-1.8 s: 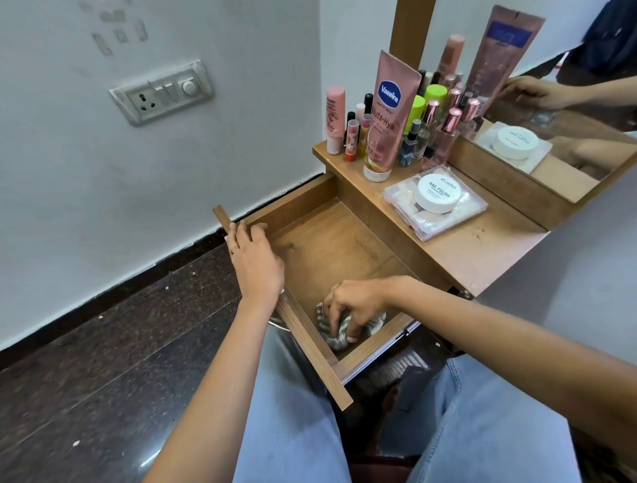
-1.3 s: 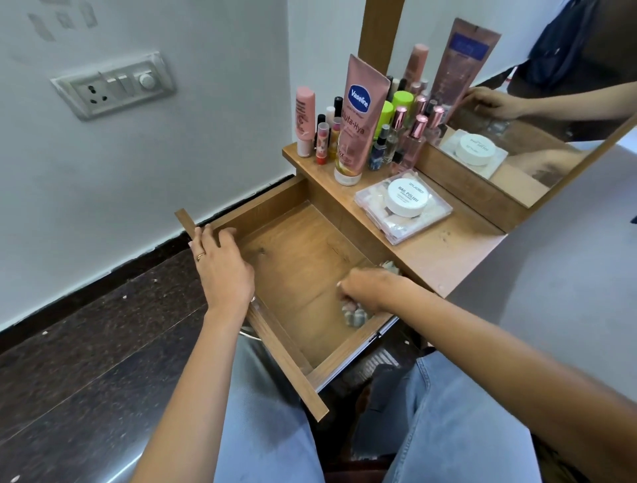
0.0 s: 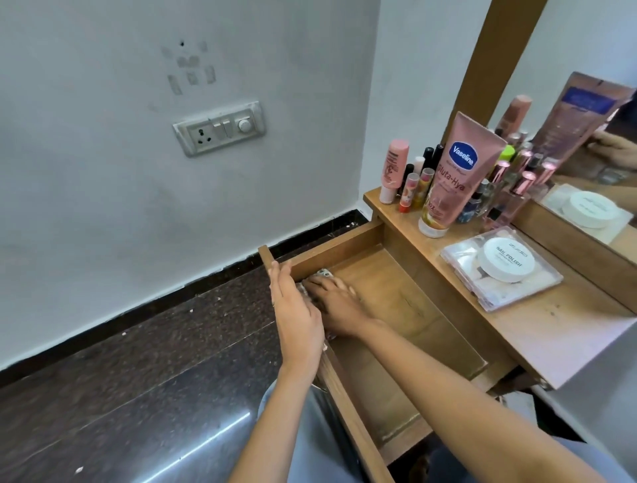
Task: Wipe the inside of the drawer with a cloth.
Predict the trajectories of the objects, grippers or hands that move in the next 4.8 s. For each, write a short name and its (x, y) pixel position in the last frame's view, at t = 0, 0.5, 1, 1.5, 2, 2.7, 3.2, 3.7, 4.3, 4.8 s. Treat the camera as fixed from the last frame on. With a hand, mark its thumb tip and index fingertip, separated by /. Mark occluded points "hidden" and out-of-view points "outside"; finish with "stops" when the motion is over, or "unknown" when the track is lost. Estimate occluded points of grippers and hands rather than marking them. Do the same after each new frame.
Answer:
checkered cloth: (317, 284) (380, 382) (389, 396) (414, 372) (376, 393) (424, 380) (406, 420) (477, 364) (458, 386) (400, 415)
left hand: (293, 290)/(286, 260) (293, 299)/(290, 267) (294, 298)/(290, 265) (292, 297)/(290, 264) (294, 298)/(289, 264) (296, 300)/(293, 265) (301, 293)/(294, 264) (296, 298)/(289, 268) (287, 303)/(278, 271) (282, 306)/(273, 268)
right hand: (312, 303)/(304, 278) (370, 392)/(348, 369) (401, 394)/(375, 415) (416, 361)/(393, 368) (373, 411)/(349, 377) (409, 398)/(379, 394) (412, 471)/(386, 427) (488, 387)/(489, 347) (441, 408)/(468, 365) (395, 438)/(386, 416)

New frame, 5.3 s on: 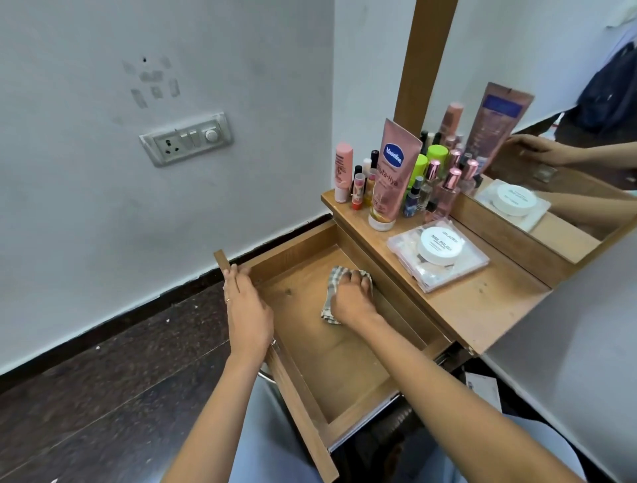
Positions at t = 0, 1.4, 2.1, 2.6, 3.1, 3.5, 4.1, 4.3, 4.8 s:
checkered cloth: (338, 289) (306, 334) (336, 390) (381, 353) (373, 316) (346, 269) (284, 286) (281, 303) (335, 382)
right hand: (339, 288)/(353, 267) (278, 322)/(273, 311) (351, 383)/(326, 409) (385, 357)/(381, 363) (382, 341)/(379, 303) (339, 285)/(347, 260) (280, 313)/(269, 285) (285, 312)/(270, 287) (344, 395)/(317, 375)

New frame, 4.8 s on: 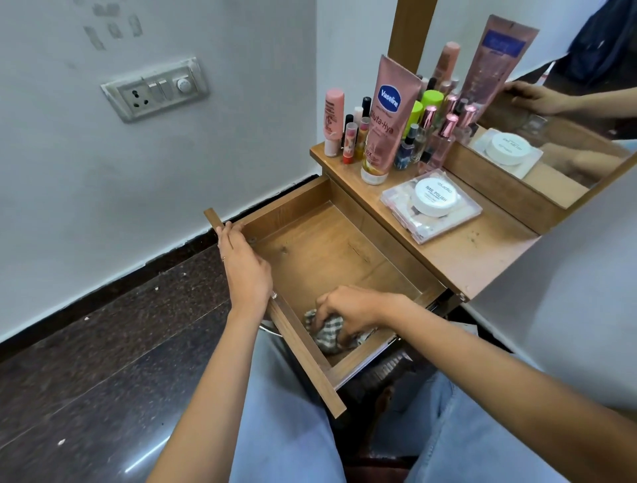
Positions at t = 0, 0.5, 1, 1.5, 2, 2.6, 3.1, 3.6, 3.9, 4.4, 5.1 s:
checkered cloth: (330, 333) (338, 340) (313, 291) (271, 258) (281, 266) (316, 242) (249, 235) (259, 253) (257, 253) (304, 262) (302, 295)
left hand: (244, 258)/(236, 223) (241, 258)/(234, 225) (241, 255)/(236, 223) (236, 242)/(228, 217) (236, 243)/(226, 218) (235, 240)/(225, 217) (231, 241)/(222, 219) (232, 242)/(224, 220) (233, 243)/(226, 221) (232, 240)/(225, 219) (245, 237)/(227, 221)
right hand: (340, 344)/(313, 328) (338, 350)/(321, 346) (295, 287)/(287, 272) (265, 238)/(261, 237) (271, 254)/(262, 265) (314, 227)/(299, 222) (251, 227)/(240, 218) (265, 251)/(247, 238) (261, 250)/(243, 240) (302, 248)/(286, 239) (303, 310)/(288, 285)

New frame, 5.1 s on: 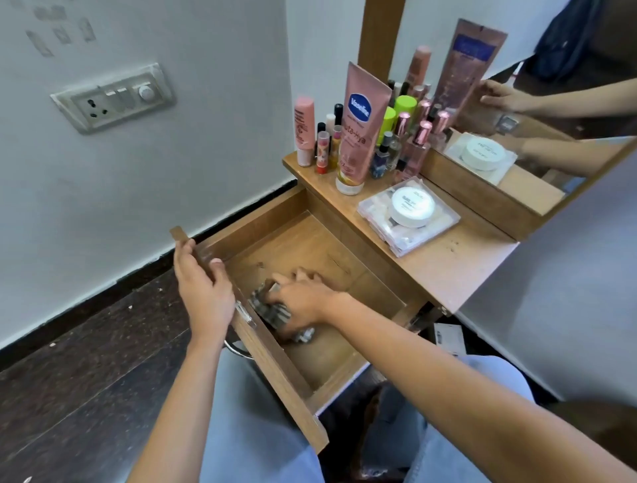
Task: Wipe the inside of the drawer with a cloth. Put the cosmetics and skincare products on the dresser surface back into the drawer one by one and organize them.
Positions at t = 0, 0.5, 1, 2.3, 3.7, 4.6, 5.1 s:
checkered cloth: (279, 314) (327, 366) (317, 381) (360, 444) (478, 263) stops
left hand: (213, 257)/(192, 240) (207, 260)/(187, 239) (209, 259)/(193, 239) (211, 259)/(196, 238) (210, 270)/(202, 253) (257, 246)/(220, 222) (259, 251)/(226, 225)
right hand: (280, 330)/(264, 304) (335, 342)/(319, 356) (336, 402)/(302, 369) (348, 407)/(324, 390) (284, 384)/(285, 318) (407, 115)/(420, 87) (432, 133)/(414, 120)

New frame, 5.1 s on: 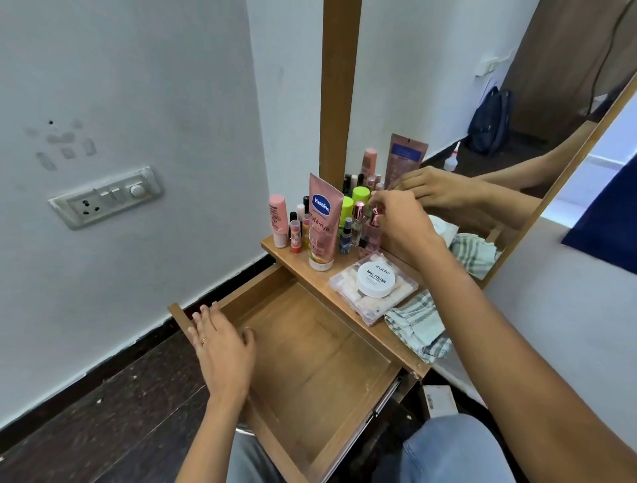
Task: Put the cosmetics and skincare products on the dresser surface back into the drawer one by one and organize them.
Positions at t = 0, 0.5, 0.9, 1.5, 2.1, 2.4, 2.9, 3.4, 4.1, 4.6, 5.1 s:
pink glass perfume bottle: (372, 231) (371, 232) (369, 229) (351, 259) (345, 309) (343, 327) (340, 352) (367, 358) (376, 355) (378, 357) (379, 360)
right hand: (385, 218)/(370, 208) (379, 225)/(372, 211) (379, 228)/(372, 209) (351, 259)/(348, 238) (332, 355)/(323, 334) (341, 359)/(334, 331) (323, 394)/(322, 366) (340, 366)/(337, 353) (350, 356)/(354, 348) (344, 298)/(332, 296) (369, 203)/(354, 193)

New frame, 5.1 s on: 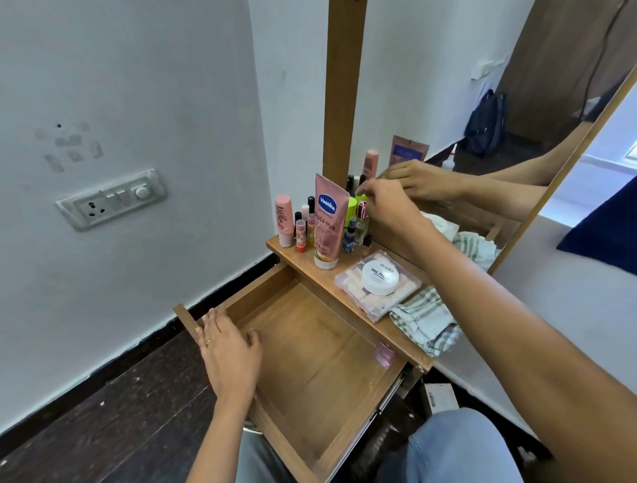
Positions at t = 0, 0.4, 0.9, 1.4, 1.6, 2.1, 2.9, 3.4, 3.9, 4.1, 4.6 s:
clear perfume bottle with pink cap: (361, 223) (362, 227) (362, 227) (376, 247) (344, 360) (353, 376) (363, 358) (381, 359) stops
right hand: (373, 203)/(358, 194) (376, 211)/(362, 208) (372, 223)/(366, 211) (377, 247)/(377, 229) (347, 339)/(352, 334) (348, 344)/(346, 351) (340, 365)/(340, 350) (347, 362)/(347, 346) (352, 358)/(355, 356) (345, 351)/(340, 342) (348, 237)/(353, 230)

